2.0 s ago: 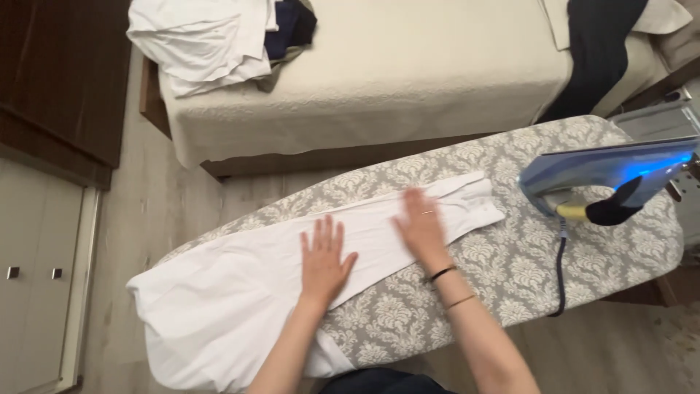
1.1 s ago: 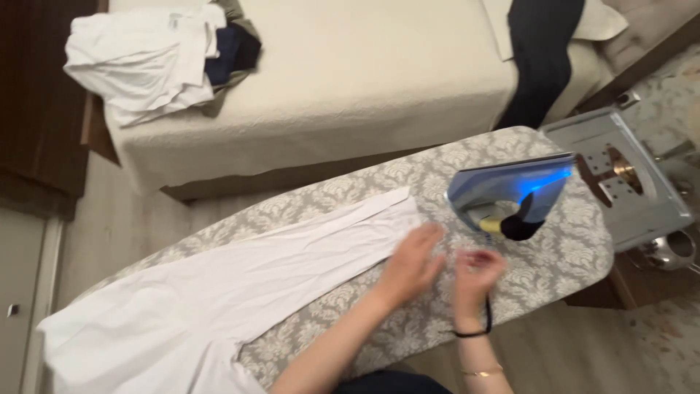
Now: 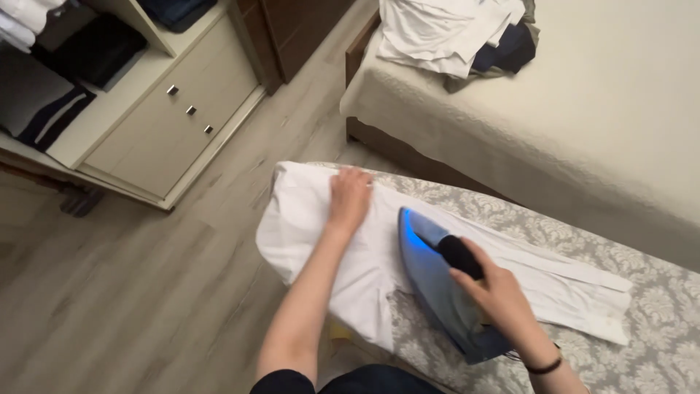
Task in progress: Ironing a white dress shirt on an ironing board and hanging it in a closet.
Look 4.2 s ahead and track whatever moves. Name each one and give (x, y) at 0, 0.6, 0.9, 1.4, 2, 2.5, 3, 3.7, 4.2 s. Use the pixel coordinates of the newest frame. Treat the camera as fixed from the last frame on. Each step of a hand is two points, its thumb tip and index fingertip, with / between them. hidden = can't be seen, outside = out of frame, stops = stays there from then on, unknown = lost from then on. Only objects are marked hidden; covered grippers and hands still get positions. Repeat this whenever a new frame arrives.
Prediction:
blue steam iron: (448, 279) (396, 225) (420, 263) (418, 227) (450, 238) (468, 259) (512, 280) (473, 290) (453, 292)
left hand: (370, 190)/(371, 184) (351, 179)/(350, 175) (355, 179)/(349, 174) (354, 182)/(348, 176) (353, 181)/(345, 174) (421, 237)/(410, 210) (414, 280)/(400, 268) (388, 297)/(383, 297) (390, 298)/(384, 299)
right hand: (453, 276)/(464, 244) (387, 209)/(400, 181) (416, 254)/(424, 222) (414, 213)/(423, 184) (452, 224)/(460, 196) (472, 250)/(475, 218) (534, 292)/(511, 247) (495, 304)/(461, 269) (469, 304)/(443, 266)

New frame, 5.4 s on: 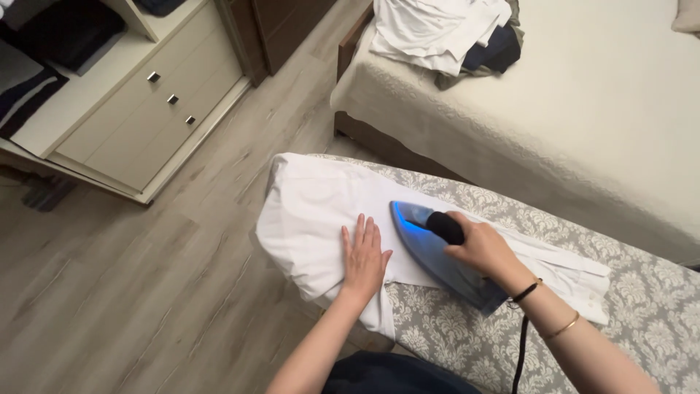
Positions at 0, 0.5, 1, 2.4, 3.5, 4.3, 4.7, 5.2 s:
blue steam iron: (443, 252) (418, 210) (481, 261) (503, 265) (490, 279) (499, 281) (502, 284) (492, 294)
white dress shirt: (350, 219) (350, 220) (361, 230) (370, 228) (366, 235) (360, 231) (349, 232) (345, 238)
left hand: (388, 252)/(374, 225) (384, 248)/(372, 228) (431, 255)/(416, 221) (442, 263)/(427, 233) (473, 283)/(503, 261) (477, 290)/(507, 266) (482, 290)/(512, 270) (468, 296)/(502, 278)
right hand: (447, 246)/(447, 212) (419, 202)/(427, 172) (489, 259)/(497, 229) (499, 250)/(521, 234) (587, 318)/(597, 323) (575, 299)/(580, 298) (561, 325)/(560, 330) (564, 326)/(570, 328)

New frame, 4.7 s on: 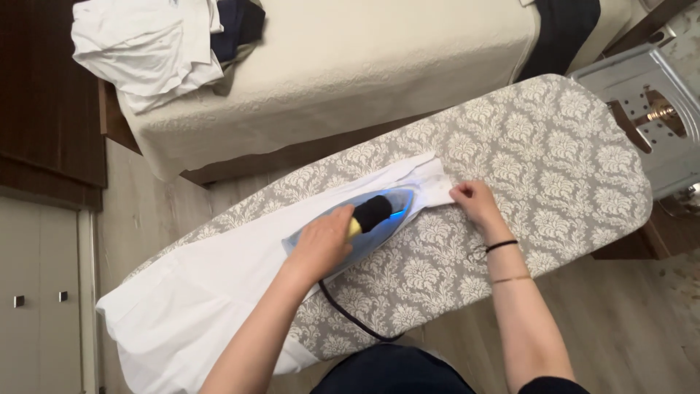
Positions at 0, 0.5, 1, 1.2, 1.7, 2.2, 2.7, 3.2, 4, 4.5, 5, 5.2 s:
blue steam iron: (354, 225) (352, 242) (351, 241) (359, 239) (322, 246) (331, 212) (329, 211) (351, 196) (381, 229) (337, 228) (376, 201) (377, 198)
left hand: (345, 244)/(351, 209) (337, 259)/(347, 224) (336, 260)/(344, 225) (346, 255)/(354, 223) (317, 267)/(314, 231) (325, 225)/(327, 193) (322, 221)/(321, 193) (351, 205)/(349, 184) (318, 254)/(313, 246) (305, 272)/(277, 258) (315, 270)/(281, 257) (314, 270)/(280, 257)
right hand: (448, 194)/(453, 197) (451, 192)/(456, 190) (452, 191)/(455, 188) (453, 190)/(456, 187) (435, 169)/(427, 156) (448, 159)/(442, 155) (476, 174)/(481, 167) (436, 172)/(440, 165) (372, 217)/(381, 188) (328, 226)/(320, 183) (377, 196)/(362, 162) (377, 194)/(369, 158)

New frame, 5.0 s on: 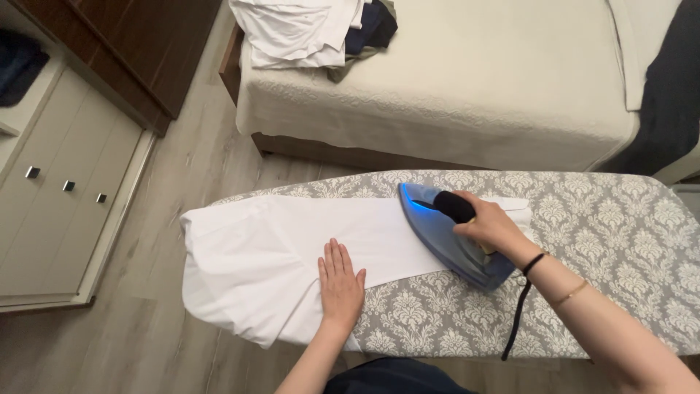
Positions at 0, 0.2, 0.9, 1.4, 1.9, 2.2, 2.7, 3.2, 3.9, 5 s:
blue steam iron: (452, 232) (452, 230) (362, 262) (522, 232) (518, 227) (528, 227) (616, 203) hidden hidden hidden
white dress shirt: (297, 250) (297, 250) (297, 250) (297, 250) (297, 250) (297, 250) (297, 250) (297, 250) (292, 242) outside
left hand: (363, 270)/(339, 244) (362, 269)/(337, 244) (342, 265)/(320, 237) (416, 267)/(397, 236) (418, 266)/(400, 234) (516, 271)/(511, 232) (618, 300)/(628, 259) (480, 236)/(491, 211) (209, 231)/(215, 222) unknown
right hand: (456, 228)/(454, 193) (456, 227)/(459, 192) (364, 269)/(352, 228) (544, 236)/(537, 214) (538, 228)/(537, 208) (550, 217)/(557, 209) (632, 223)/(643, 221) unknown

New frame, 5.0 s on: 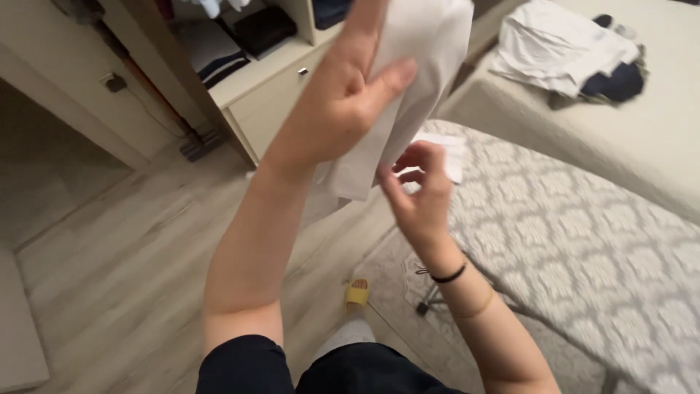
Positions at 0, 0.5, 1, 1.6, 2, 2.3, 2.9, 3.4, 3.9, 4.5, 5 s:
white dress shirt: (394, 109) (340, 193) (393, 165) (457, 186) (458, 188) (460, 190) (460, 190) (459, 200) (446, 193) (459, 206) (462, 212)
left hand: (407, 81)/outside (170, 41)/(135, 16) (290, 3)/outside (437, 169)/(434, 156) (452, 246)/(461, 228) (505, 269)/(528, 258) outside (549, 295)/(551, 288) (454, 240)/(461, 226) (462, 248)/(487, 230) (512, 311)/(534, 290)
right hand: (389, 167)/(411, 152) (453, 275)/(453, 267) (689, 308)/(681, 312) (609, 244)/(620, 243) (647, 380)/(669, 392) outside outside outside (685, 340)/(687, 344) outside (679, 343)/(696, 344)

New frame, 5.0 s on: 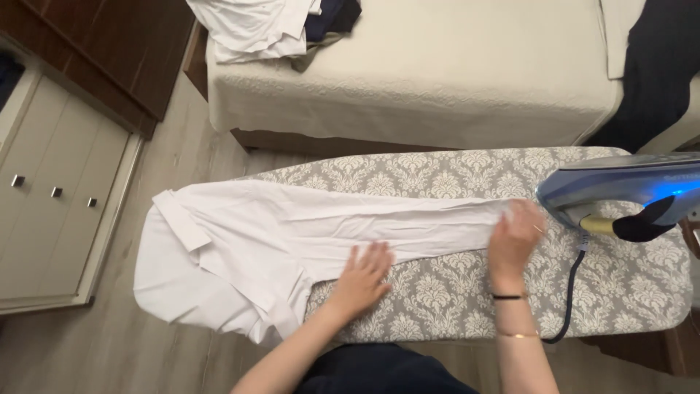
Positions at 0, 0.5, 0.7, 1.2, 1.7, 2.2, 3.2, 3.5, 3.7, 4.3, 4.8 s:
blue steam iron: (623, 197) (623, 197) (623, 197) (623, 197) (623, 197) (623, 197) (623, 197) (623, 197) (623, 197) (611, 194) (462, 218)
white dress shirt: (287, 239) (291, 237) (294, 236) (292, 238) (306, 235) (292, 241) (288, 232) (286, 229) (288, 234) (281, 231) (281, 231)
left hand: (388, 283)/(391, 250) (427, 281)/(426, 246) (423, 271)/(428, 249) (382, 230)/(375, 203) (342, 194)/(330, 171) (305, 192)/(287, 188) (382, 236)/(375, 207) (383, 231)/(372, 199) (390, 225)/(377, 197) (623, 268)/(623, 228) (461, 228)/(465, 210)
right hand: (497, 212)/(506, 206) (411, 198)/(417, 196) (414, 189)/(416, 186) (452, 211)/(482, 199) (432, 211)/(440, 202) (313, 221)/(329, 193) (431, 215)/(447, 192) (428, 218)/(444, 194) (471, 223)/(482, 201) (614, 224)/(630, 219) (476, 224)/(488, 197)

